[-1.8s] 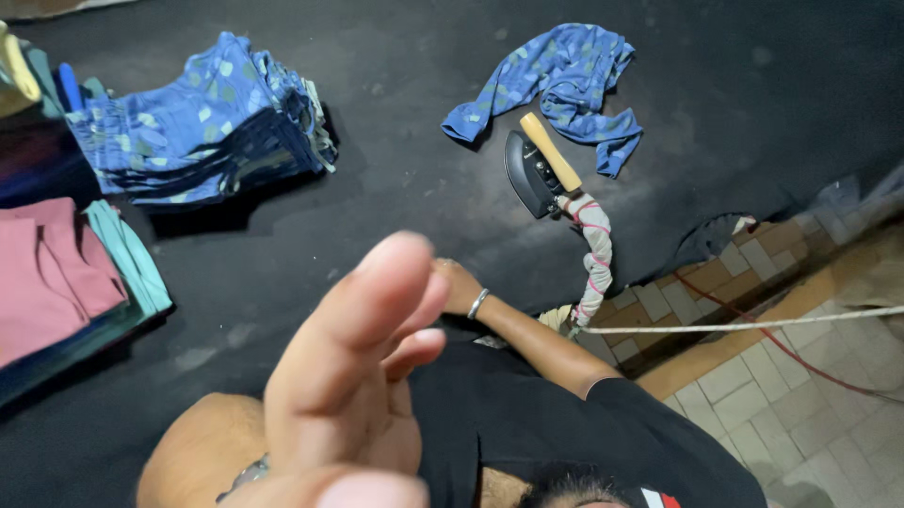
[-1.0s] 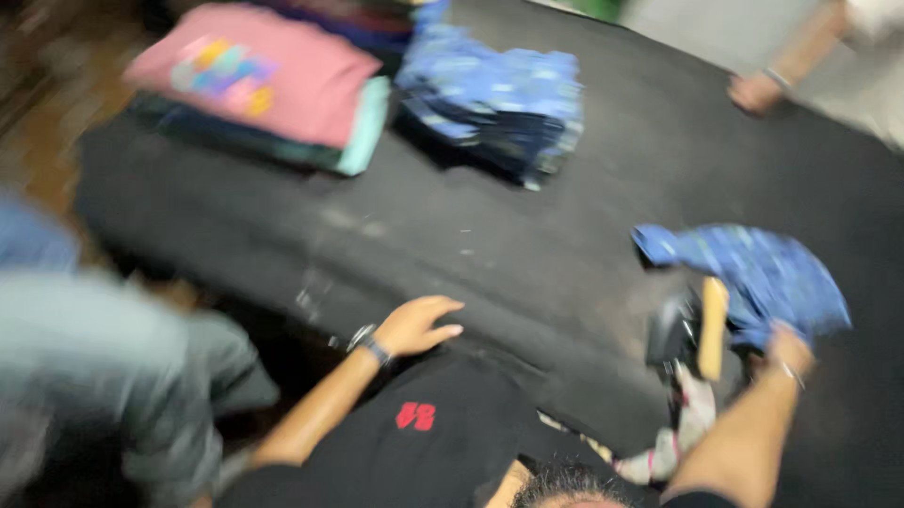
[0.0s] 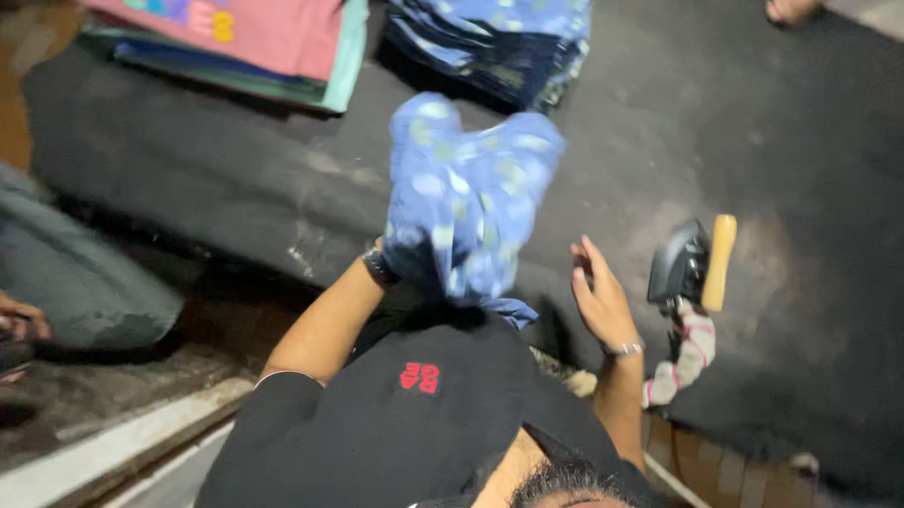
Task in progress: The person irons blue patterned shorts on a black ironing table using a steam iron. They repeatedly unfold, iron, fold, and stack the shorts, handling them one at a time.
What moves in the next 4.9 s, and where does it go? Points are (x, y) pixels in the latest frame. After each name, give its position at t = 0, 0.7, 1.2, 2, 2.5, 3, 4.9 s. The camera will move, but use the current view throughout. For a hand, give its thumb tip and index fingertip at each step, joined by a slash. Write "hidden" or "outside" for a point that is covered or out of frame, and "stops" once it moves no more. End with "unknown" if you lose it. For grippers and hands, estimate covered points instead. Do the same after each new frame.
blue patterned pants: (466, 205) outside hidden outside outside outside (742, 171)
left hand: (448, 179)/(465, 173) (526, 254)/(537, 206) (523, 216)/(539, 209) (482, 213)/(489, 210) (602, 280)/(616, 266) (604, 324)/(616, 289) (377, 46)/(369, 10)
right hand: (574, 269)/(583, 238) (613, 316)/(615, 268) (669, 287)/(680, 281) (576, 309)/(586, 298) (601, 285)/(603, 266) (587, 298)/(576, 270) (689, 256)/(714, 248)

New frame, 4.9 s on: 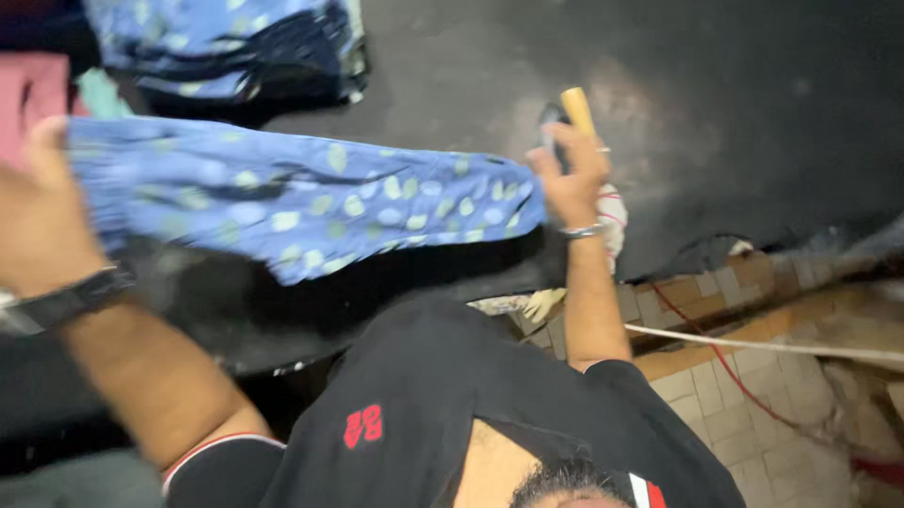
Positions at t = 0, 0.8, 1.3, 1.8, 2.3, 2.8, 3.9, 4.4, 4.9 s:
blue patterned pants: (297, 198) (323, 234) (342, 226) (338, 225) (343, 221) (348, 221) (350, 219) (363, 204) (303, 145)
left hand: (96, 166)/(52, 140) (302, 292)/(292, 279) (292, 306)/(278, 299) (300, 290)/(287, 287) (316, 290)/(307, 291) (311, 286)/(304, 286) (311, 291)/(300, 286) (230, 253)/(216, 249) (178, 234)/(150, 221)
right hand: (537, 158)/(551, 139) (488, 218)/(503, 215) (491, 184)/(498, 179) (482, 194)/(497, 188) (542, 148)/(566, 115) (501, 180)/(517, 186) (502, 186)/(518, 175) (531, 141)/(534, 130) (503, 119)/(501, 114)

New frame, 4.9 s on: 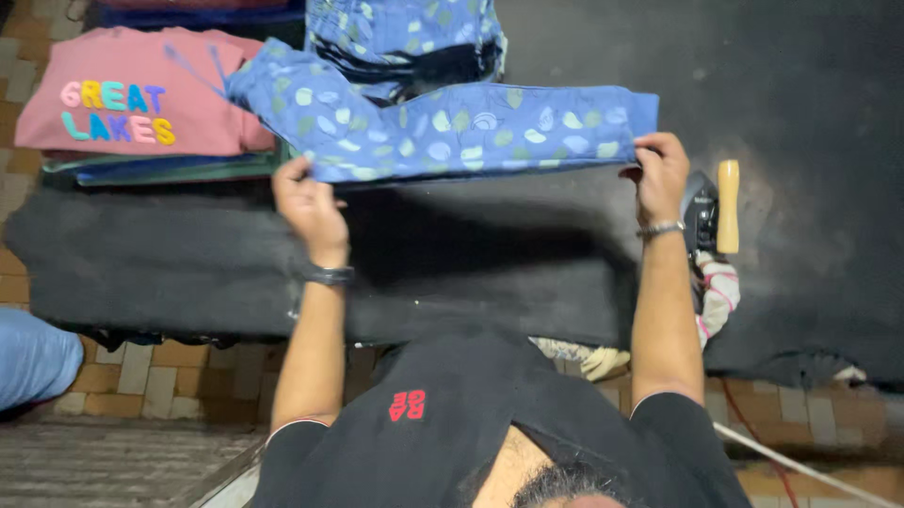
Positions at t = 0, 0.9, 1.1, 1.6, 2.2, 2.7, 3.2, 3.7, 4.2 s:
blue patterned pants: (445, 130) (473, 179) (474, 176) (470, 183) (460, 179) (469, 177) (472, 181) (451, 176) (476, 186)
steam iron with wooden handle: (709, 212) (709, 212) (708, 177) (676, 167) (518, 177) (440, 173) (375, 158) (564, 174) (679, 175)
left hand: (325, 181)/(309, 164) (429, 238)/(424, 224) (427, 233)/(423, 224) (428, 238)/(426, 233) (412, 230)/(410, 228) (346, 197)/(324, 182) (345, 191)/(315, 187) (336, 194)/(301, 187) (388, 168)/(387, 143)
right hand: (642, 150)/(641, 144) (566, 193)/(583, 160) (691, 173)/(734, 153) (687, 174)/(710, 159) (533, 190)/(540, 166) (464, 176)/(467, 164) (392, 165)/(396, 153) (567, 180)/(583, 164) (695, 161)/(706, 148)

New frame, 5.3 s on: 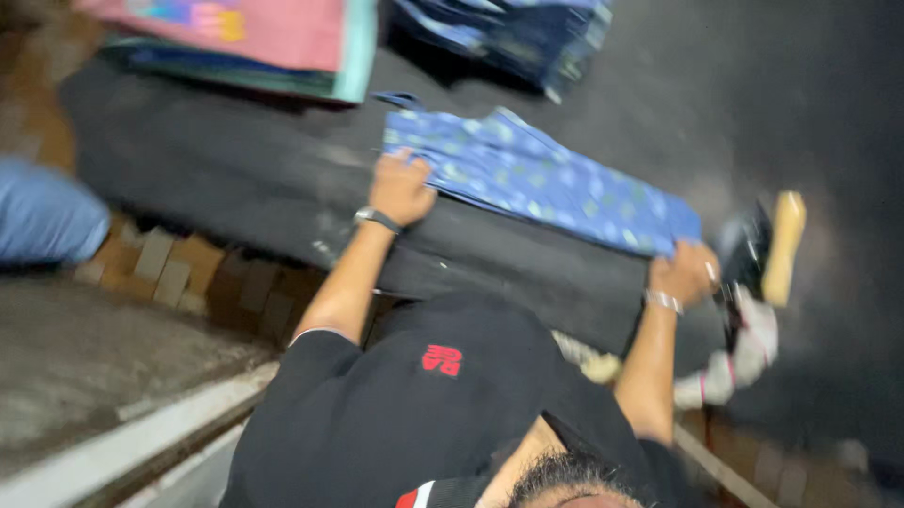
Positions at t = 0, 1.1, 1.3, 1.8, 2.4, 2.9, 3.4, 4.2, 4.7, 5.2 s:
blue patterned pants: (537, 181) (537, 197) (544, 198) (540, 212) (569, 221) (558, 205) (548, 193) (546, 187) (548, 192) (536, 190)
steam iron with wooden handle: (759, 251) (759, 251) (759, 251) (759, 251) (759, 251) (759, 251) (759, 251) (759, 251) (776, 260) (671, 225)
left hand: (424, 189)/(424, 169) (446, 199)/(435, 180) (447, 211)/(438, 185) (407, 200)/(391, 190) (417, 194)/(400, 185) (412, 191)/(399, 184) (410, 185)/(402, 176) (413, 182)/(405, 172) (417, 185)/(405, 170) (420, 177)/(400, 163)
right hand: (663, 259)/(673, 247) (678, 270)/(691, 272) (690, 269)/(699, 271) (682, 265)/(695, 274) (699, 276)/(720, 280) (694, 260)/(710, 271) (700, 250)/(712, 254) (701, 250)/(722, 243) (780, 261)/(814, 269) (686, 233)/(705, 226)

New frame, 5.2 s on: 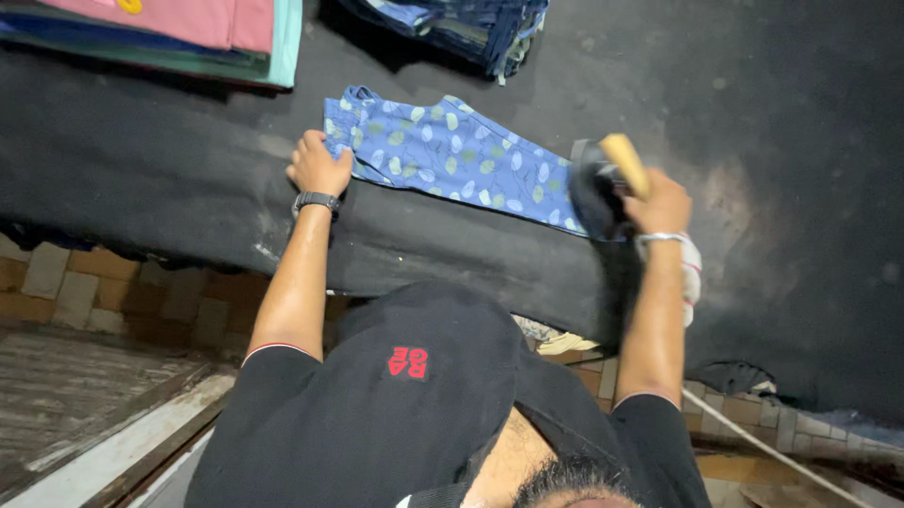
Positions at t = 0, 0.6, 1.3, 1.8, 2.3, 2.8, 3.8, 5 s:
blue patterned pants: (473, 158) (464, 155) (462, 154) (469, 155) (476, 157) (481, 153) (475, 162) (440, 133)
steam iron with wooden handle: (605, 186) (474, 117) (470, 118) (473, 122) (441, 128) (442, 144) (701, 216) (701, 216)
left hand: (348, 150)/(324, 136) (325, 156)/(309, 131) (378, 167)/(368, 143) (376, 174)/(374, 157) (333, 144)/(325, 140) (302, 130)/(299, 141) (475, 223)/(474, 179) (382, 100)/(407, 98)
right hand: (619, 193)/(636, 186) (482, 119)/(498, 108) (482, 112)/(493, 107) (479, 116)/(494, 103) (456, 136)/(462, 119) (449, 148)/(455, 132) (612, 224)/(627, 238) (479, 206)/(500, 173)

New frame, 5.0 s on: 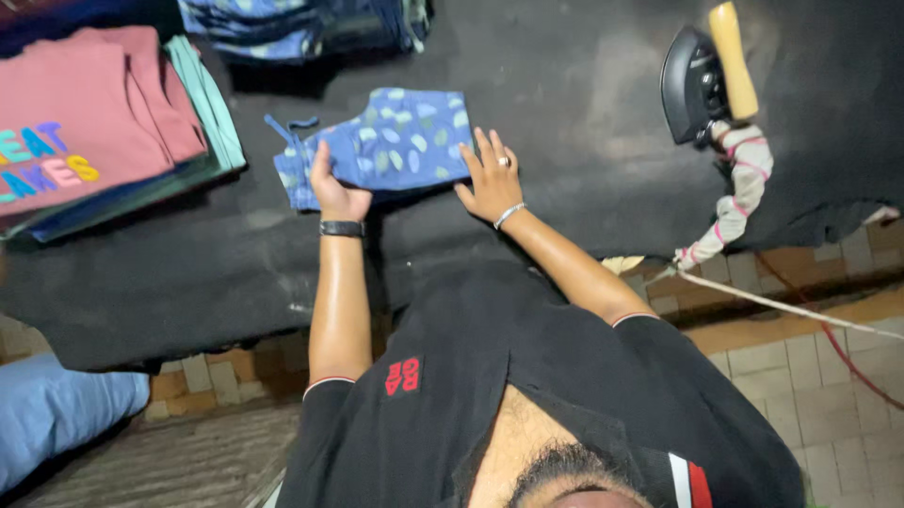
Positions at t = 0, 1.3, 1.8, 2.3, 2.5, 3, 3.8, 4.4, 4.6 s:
blue patterned pants: (388, 144) (392, 124) (383, 164) (375, 163) (368, 160) (366, 152) (368, 166) (373, 170) (379, 172)
left hand: (321, 144)/(342, 129) (337, 134)/(315, 71) (310, 193)/(289, 175) (319, 200)/(310, 196) (320, 197)/(314, 193) (311, 190)/(306, 190) (312, 199)/(307, 199) (319, 203)/(315, 203) (319, 203)/(315, 203)
right hand: (459, 191)/(462, 152) (469, 165)/(476, 107) (457, 198)/(443, 166) (416, 168)/(430, 125) (412, 182)/(425, 135) (413, 191)/(415, 149) (398, 203)/(394, 164) (401, 199)/(402, 151) (397, 200)/(401, 153)

